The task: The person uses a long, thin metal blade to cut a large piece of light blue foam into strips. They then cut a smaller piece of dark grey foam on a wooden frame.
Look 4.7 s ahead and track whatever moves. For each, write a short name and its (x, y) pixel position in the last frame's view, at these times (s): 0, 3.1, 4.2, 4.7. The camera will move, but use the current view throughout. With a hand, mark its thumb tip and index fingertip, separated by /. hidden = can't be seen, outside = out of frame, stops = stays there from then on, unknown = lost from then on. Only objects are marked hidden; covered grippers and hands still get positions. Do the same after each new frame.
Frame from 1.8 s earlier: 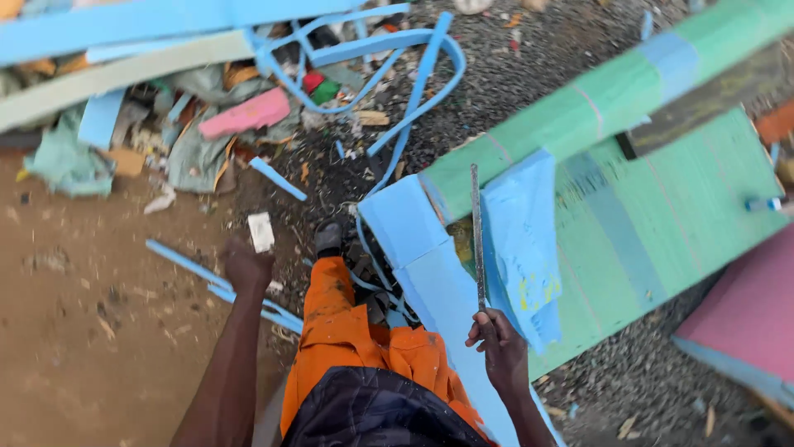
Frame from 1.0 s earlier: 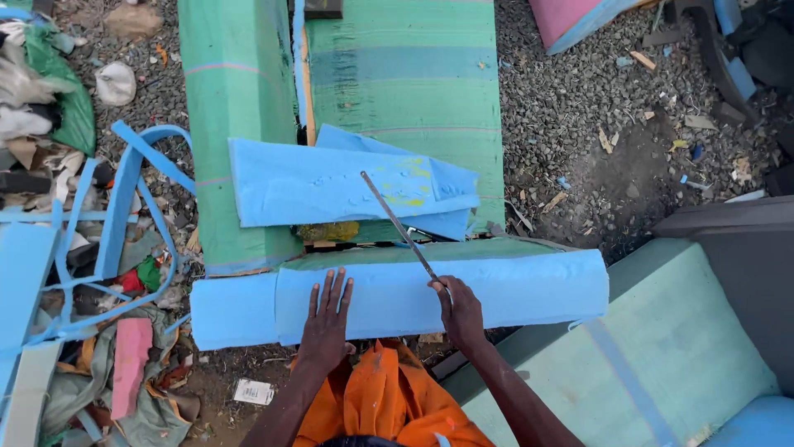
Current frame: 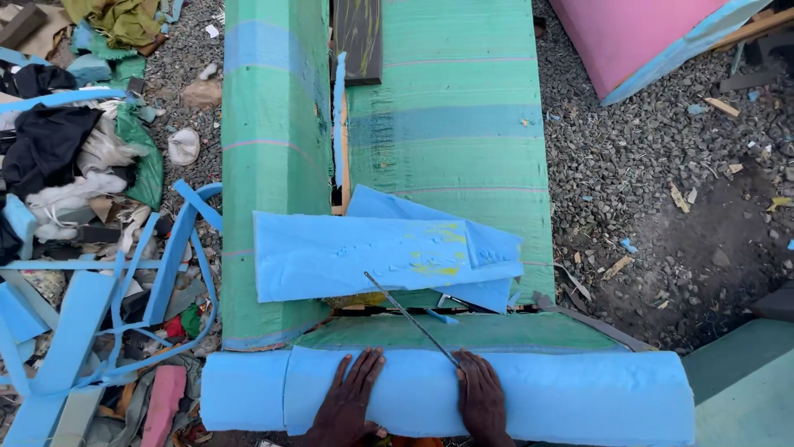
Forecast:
long thin metal blade: (412, 320) outside outside outside
left hand: (394, 432)/(386, 354) (124, 17)/(143, 27) outside outside
right hand: (459, 368)/(455, 355) outside outside unknown

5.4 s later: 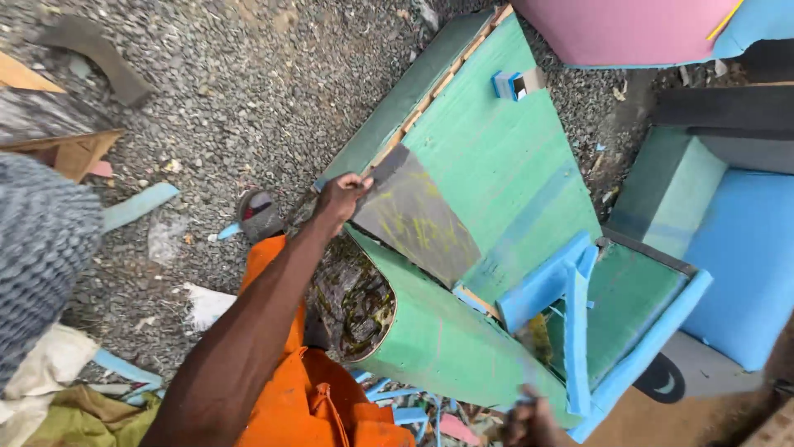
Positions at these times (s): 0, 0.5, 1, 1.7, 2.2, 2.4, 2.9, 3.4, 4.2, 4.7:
long thin metal blade: (526, 372) (500, 319) (479, 321) (455, 295) (481, 267) (474, 257) (463, 244) (461, 241) (455, 234) (449, 232)
dark grey foam slab: (416, 217) (328, 132) (252, 254) (295, 268) (329, 276) (330, 278) (341, 269) (345, 264) stops
left hand: (373, 180)/(370, 187) (246, 212)/(235, 220) (221, 312)/(221, 322) (269, 335)/(274, 338) (331, 348)/(330, 347) (343, 344)/(340, 346) (355, 331)/(352, 335) (360, 327)/(357, 320) (367, 321)/(369, 331) (368, 323)/(371, 333)
right hand: (528, 384)/(525, 392) (497, 383)/(494, 381) (499, 384)/(482, 398) (473, 363)/(455, 380) (501, 330)/(486, 344) (497, 314)/(483, 330) (491, 300)/(480, 318) (485, 297)/(476, 317) (479, 290)/(468, 305) (476, 288)/(464, 304)

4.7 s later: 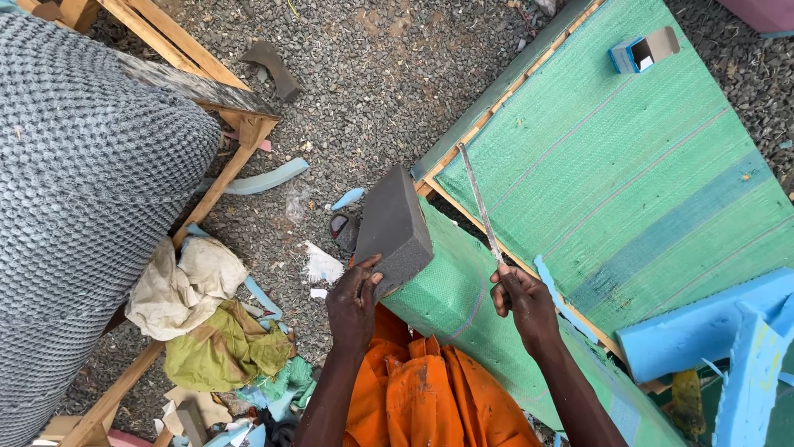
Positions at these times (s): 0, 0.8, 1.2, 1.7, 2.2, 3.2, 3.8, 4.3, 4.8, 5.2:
long thin metal blade: (480, 205) (487, 197) (481, 206) (482, 207) (481, 215) (482, 216) (425, 274) (433, 275) (431, 264) (424, 269)
dark grey foam slab: (393, 230) (399, 244) (397, 256) (385, 251) (392, 270) (378, 276) (401, 258) (404, 259) (413, 256) (414, 256)
left hand: (375, 270)/(378, 281) (360, 274)/(372, 270) (352, 161)/(351, 151) (418, 197)/(399, 190) (367, 143)/(347, 134) (384, 171)/(381, 167) (396, 244)/(391, 234) (398, 248)/(391, 240) (404, 248)/(399, 242) (405, 248)/(400, 243)
right hand: (503, 267)/(490, 283) (479, 260)/(473, 273) (472, 258)/(467, 271) (477, 262)/(471, 273) (485, 278)/(472, 291) (483, 277)/(469, 288) (449, 336)/(431, 343) (464, 326)/(449, 340) (466, 317)/(452, 335) (461, 327)/(446, 344)

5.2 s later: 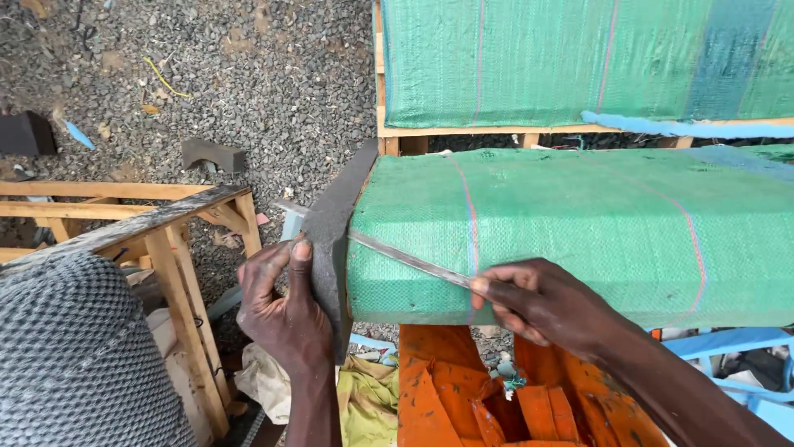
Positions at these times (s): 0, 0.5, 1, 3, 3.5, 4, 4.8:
long thin metal blade: (375, 245) (372, 257) (399, 290) (430, 289) (432, 287) (422, 277) (423, 254)
dark grey foam slab: (333, 242) (338, 244) (324, 253) (335, 329) (346, 318) (355, 310) (339, 273)
left hand: (305, 244)/(301, 241) (304, 247)/(299, 243) (295, 252)/(290, 245) (314, 338)/(309, 337) unknown
right hand: (478, 285)/(479, 318) (481, 299)/(485, 330) (513, 319)/(526, 341) (507, 320)/(527, 328) (499, 328)/(510, 330) (477, 311)/(486, 309) (473, 286)/(475, 277)

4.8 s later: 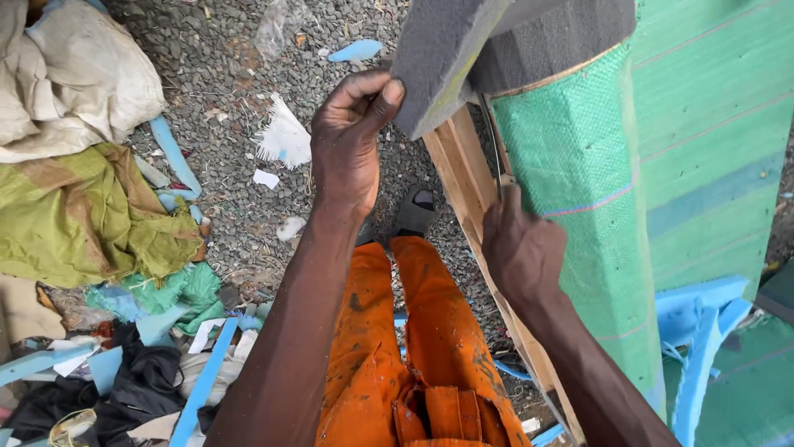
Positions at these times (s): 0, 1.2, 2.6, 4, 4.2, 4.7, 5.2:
long thin metal blade: (493, 143) (473, 222) hidden hidden outside (683, 113) (679, 114)
dark grey foam slab: (552, 43) (552, 43) (481, 55) (481, 58) (483, 43) stops
dark grey foam offcut: (444, 60) (295, 128) (174, 190) (174, 190) (174, 190) hidden hidden
left hand: (396, 94)/(389, 77) (263, 187)/(238, 170) (436, 76)/(444, 84) (438, 83)/(423, 83) (413, 102)/(404, 99) outside (409, 8)/(402, 21)
right hand: (497, 207)/(504, 203) (541, 298)/(536, 295) (463, 33)/(470, 33) (450, 17)/(446, 17) outside (640, 164)/(620, 186) (624, 168)/(606, 185)

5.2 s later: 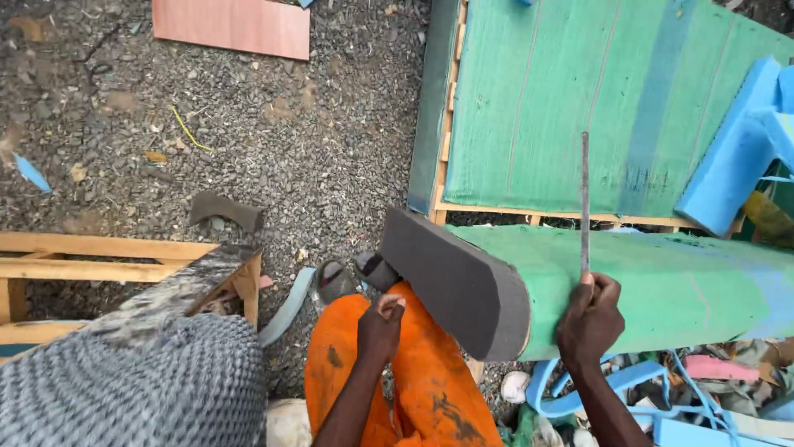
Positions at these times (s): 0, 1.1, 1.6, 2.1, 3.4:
long thin metal blade: (584, 204) hidden (560, 213) (591, 205) (371, 283)
dark grey foam slab: (453, 283) (465, 302) (461, 292) stops
left hand: (404, 303)/(401, 296) (380, 227)/(377, 231) (361, 257)/(369, 238) (429, 197)/(421, 202) (625, 358)/(648, 353)

